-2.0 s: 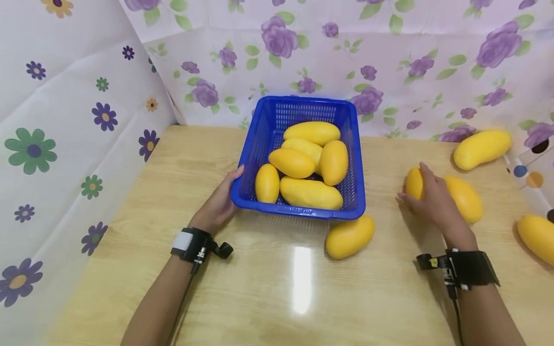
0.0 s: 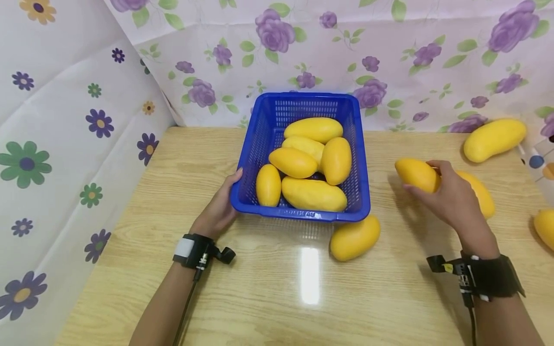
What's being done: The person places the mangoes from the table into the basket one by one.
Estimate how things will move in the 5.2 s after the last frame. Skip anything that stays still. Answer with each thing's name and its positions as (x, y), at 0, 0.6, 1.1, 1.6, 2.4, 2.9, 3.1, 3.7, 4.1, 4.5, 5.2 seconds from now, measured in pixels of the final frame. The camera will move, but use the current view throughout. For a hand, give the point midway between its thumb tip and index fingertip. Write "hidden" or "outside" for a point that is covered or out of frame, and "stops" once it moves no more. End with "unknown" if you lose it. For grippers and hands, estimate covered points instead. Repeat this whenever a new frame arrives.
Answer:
small orange-yellow mango: (418, 175) (418, 172) (418, 170) (418, 169) (407, 171) (401, 173) (396, 175) (386, 179) (379, 181) (373, 183) (362, 184)
right hand: (410, 174) (410, 171) (410, 168) (410, 167) (399, 169) (392, 171) (388, 173) (377, 176) (370, 178) (364, 181) (353, 184)

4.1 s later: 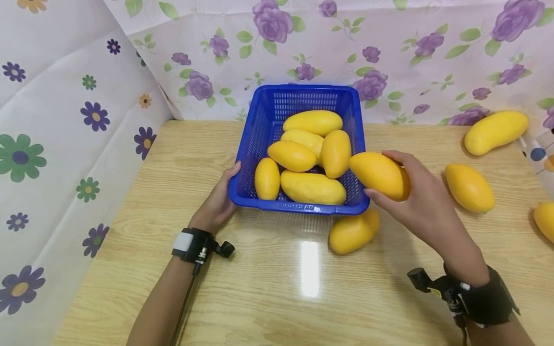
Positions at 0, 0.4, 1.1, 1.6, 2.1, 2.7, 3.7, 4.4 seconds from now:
small orange-yellow mango: (379, 175) (373, 177) (361, 178) (344, 181) (332, 185) (325, 185) (317, 185) (300, 185)
right hand: (370, 172) (363, 175) (353, 178) (337, 181) (325, 184) (320, 184) stops

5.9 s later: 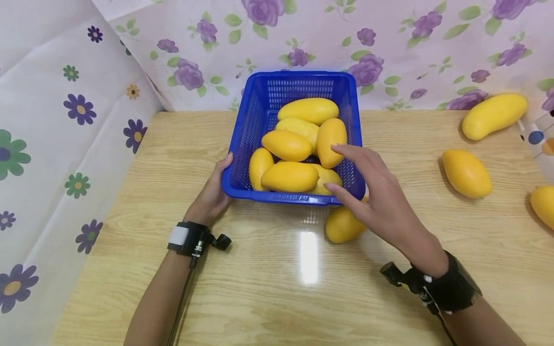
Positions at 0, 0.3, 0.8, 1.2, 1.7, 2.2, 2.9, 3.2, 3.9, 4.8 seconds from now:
plump orange-yellow mango: (345, 225) (345, 225) (345, 225) (345, 225) (345, 225) (345, 225) (346, 225) (347, 224) (349, 230) (348, 238)
right hand: (327, 170) (335, 168) (348, 169) (349, 177) (359, 192) (344, 213) (338, 219) (341, 220) (342, 227) (340, 234)

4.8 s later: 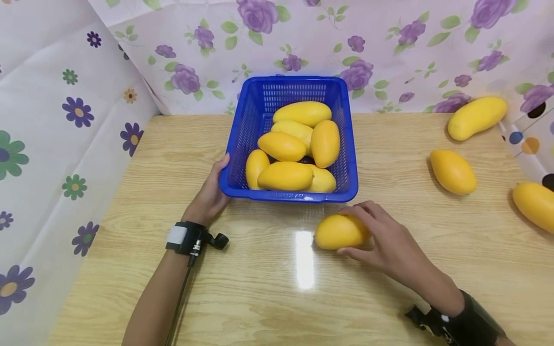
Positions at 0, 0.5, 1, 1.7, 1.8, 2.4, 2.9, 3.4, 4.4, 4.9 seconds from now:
plump orange-yellow mango: (342, 232) (339, 231) (339, 229) (337, 232) (337, 232) (337, 226) (336, 222) (333, 211) (329, 181) (321, 174)
right hand: (334, 230) (332, 230) (331, 229) (330, 232) (330, 232) (331, 227) (330, 224) (327, 212) (323, 182) (315, 175)

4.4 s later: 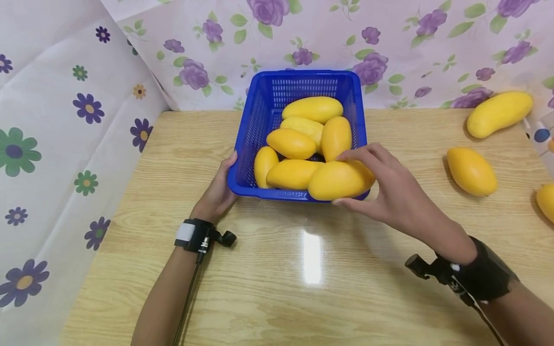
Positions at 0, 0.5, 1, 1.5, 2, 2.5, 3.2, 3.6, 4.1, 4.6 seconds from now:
plump orange-yellow mango: (340, 181) (332, 172) stops
right hand: (334, 182) (326, 175) (322, 174) (322, 171) (346, 153) (390, 132) (450, 103) (464, 100) (482, 94) (492, 101)

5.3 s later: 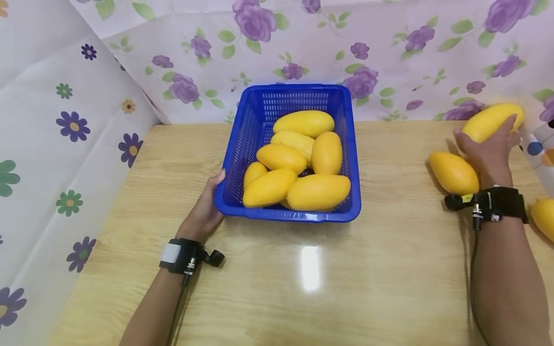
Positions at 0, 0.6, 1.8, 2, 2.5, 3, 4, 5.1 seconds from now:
long yellow mango: (491, 122) (484, 120) (478, 126) (478, 127) (478, 111) (478, 100) (403, 97) (344, 109)
right hand: (480, 123) (479, 118) (472, 120) (474, 119) (475, 107) (472, 96) (412, 95) (365, 101)

